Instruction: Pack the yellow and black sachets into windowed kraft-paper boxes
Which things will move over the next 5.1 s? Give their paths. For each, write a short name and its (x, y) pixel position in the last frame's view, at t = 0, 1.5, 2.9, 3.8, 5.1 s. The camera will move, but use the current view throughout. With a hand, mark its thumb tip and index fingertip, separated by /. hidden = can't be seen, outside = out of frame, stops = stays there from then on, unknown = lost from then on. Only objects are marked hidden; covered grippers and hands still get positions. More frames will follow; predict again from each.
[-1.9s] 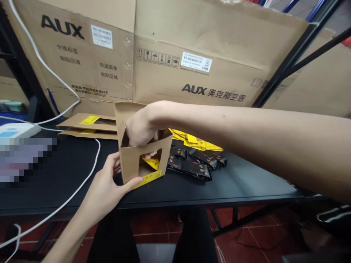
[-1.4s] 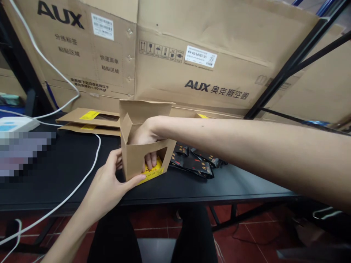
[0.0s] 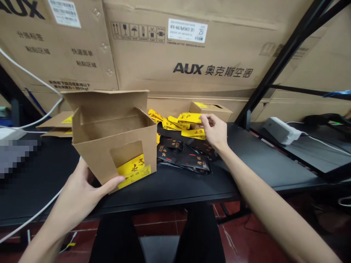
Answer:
windowed kraft-paper box: (114, 144) (114, 144) (119, 145) (128, 146) (121, 143)
yellow sachet: (191, 118) (194, 127) (148, 38) (132, 158) (133, 163)
right hand: (199, 116)/(198, 119) (199, 118)/(201, 112) (174, 16)/(194, 23) (104, 79)/(124, 92) (179, 112)/(186, 118)

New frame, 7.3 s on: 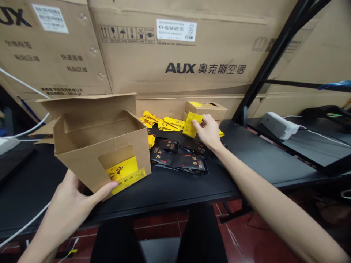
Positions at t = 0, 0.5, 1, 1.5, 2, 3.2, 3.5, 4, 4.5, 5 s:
windowed kraft-paper box: (102, 146) (103, 147) (105, 147) (114, 151) (116, 156) (117, 150) (117, 150) (115, 148) (106, 148) (102, 148)
yellow sachet: (192, 125) (191, 126) (189, 125) hidden (103, 171) (127, 171) (125, 169) (128, 164) (124, 166) (122, 167)
yellow sachet: (221, 134) (221, 134) (221, 134) (221, 134) (221, 134) (221, 134) (221, 134) (221, 134) (197, 123) (181, 117)
left hand: (118, 177)/(98, 163) (118, 177)/(98, 164) (116, 177)/(100, 164) (118, 176)/(104, 158) (117, 175)/(104, 161) (115, 176)/(104, 165) (116, 175)/(104, 164) (115, 175)/(104, 162) (114, 175)/(100, 166) (116, 174)/(99, 172)
right hand: (193, 121)/(201, 125) (193, 120)/(198, 125) (190, 122)/(197, 125) (99, 78)/(119, 87) (57, 163)/(78, 159) (93, 177)/(101, 173) (103, 177)/(104, 177) (184, 108)/(185, 114) (210, 133)/(207, 132) (190, 115)/(190, 114)

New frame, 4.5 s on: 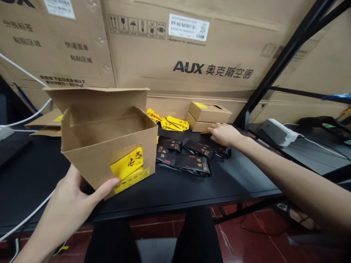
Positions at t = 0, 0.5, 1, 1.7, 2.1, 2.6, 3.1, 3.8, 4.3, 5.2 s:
windowed kraft-paper box: (109, 144) (106, 144) (103, 143) (110, 144) (110, 144) (110, 144) (111, 144) (116, 149) (125, 147) (124, 145)
yellow sachet: (206, 126) (187, 117) (190, 124) (190, 125) (190, 125) (190, 126) (192, 124) (74, 122) (122, 162) (132, 159)
left hand: (118, 173)/(102, 162) (120, 172)/(100, 168) (118, 172)/(97, 169) (122, 176)/(103, 164) (123, 176)/(103, 162) (123, 175)/(103, 163) (121, 174)/(103, 158) (120, 174)/(106, 157) (122, 174)/(109, 154) (121, 174)/(108, 159)
right hand: (213, 135)/(209, 134) (196, 115)/(196, 115) (198, 121)/(198, 120) (197, 124)/(197, 121) (198, 124)/(197, 122) (197, 124)/(197, 123) (199, 119)/(200, 120) (93, 114)/(96, 118) (125, 137)/(127, 136) (157, 75)/(159, 93)

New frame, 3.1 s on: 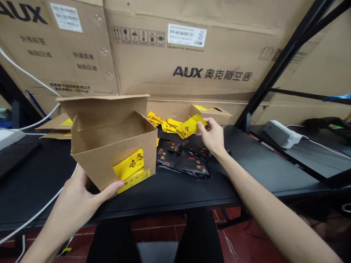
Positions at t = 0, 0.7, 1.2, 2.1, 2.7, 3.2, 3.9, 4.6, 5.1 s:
windowed kraft-paper box: (114, 146) (118, 151) (126, 149) (125, 148) (115, 146) (111, 146) (110, 146) (111, 146) (113, 145)
yellow sachet: (191, 126) (90, 130) (128, 162) (135, 161) (129, 162) stops
yellow sachet: hidden hidden hidden (168, 128) (177, 132) stops
left hand: (122, 175)/(105, 160) (121, 175)/(108, 159) (123, 175)/(111, 157) (122, 175)/(110, 161) (122, 174)/(107, 158) (123, 177)/(105, 163) (121, 176)/(102, 162) (124, 176)/(106, 162) (123, 175)/(106, 161)
right hand: (198, 122)/(199, 122) (97, 119)/(100, 123) (126, 140)/(127, 139) (156, 83)/(158, 98) (181, 139)/(184, 138) (187, 133)/(186, 133) (189, 133)/(186, 131) (193, 132)/(187, 132) (190, 128)/(186, 127)

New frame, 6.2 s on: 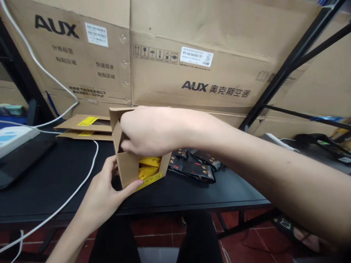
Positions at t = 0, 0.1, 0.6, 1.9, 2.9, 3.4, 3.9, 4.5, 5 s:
windowed kraft-paper box: (141, 153) (142, 153) (144, 151) (129, 148) (128, 147) (128, 147) (128, 148) (128, 147) (131, 150)
yellow sachet: (150, 161) (149, 163) (151, 161) (140, 161) stops
yellow sachet: (184, 132) (184, 132) (184, 132) (196, 137) (196, 135) (194, 136) (193, 136) (192, 135) (203, 125)
left hand: (139, 175)/(126, 158) (140, 175)/(126, 159) (140, 175)/(126, 158) (137, 176)/(120, 161) (137, 175)/(119, 162) (137, 175)/(119, 162) (134, 175)/(121, 161) (135, 175)/(121, 161) (136, 174)/(122, 157)
right hand: (129, 146)/(133, 155) (126, 149)/(138, 160) (161, 95)/(151, 105) (199, 130)/(198, 124) (199, 132)/(198, 129) (202, 134)/(198, 127) (201, 135)/(198, 127) (200, 134)/(197, 130) (213, 122)/(210, 119)

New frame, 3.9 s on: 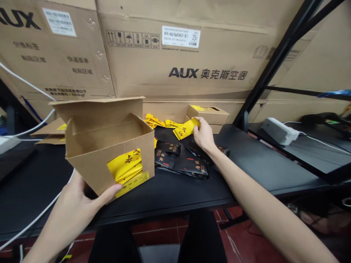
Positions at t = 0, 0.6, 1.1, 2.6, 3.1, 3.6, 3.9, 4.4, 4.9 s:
windowed kraft-paper box: (110, 149) (110, 149) (113, 151) (125, 153) (125, 154) (121, 152) (123, 153) (126, 150) (121, 149)
yellow sachet: (186, 129) (184, 128) (190, 115) (125, 169) hidden hidden hidden (135, 152) (134, 153)
left hand: (117, 179)/(105, 164) (118, 179)/(105, 164) (118, 177)/(106, 160) (122, 178)/(111, 162) (130, 174)/(100, 155) (121, 172)/(86, 155) (126, 173)/(88, 154) (125, 173)/(89, 154) (124, 173)/(91, 157)
right hand: (196, 127)/(192, 119) (194, 126)/(191, 122) (203, 111)/(199, 108) (112, 150)/(118, 152) (103, 165)/(104, 176) (77, 164)/(109, 170) (89, 167)/(112, 175) (142, 74)/(141, 86) (172, 132)/(177, 132)

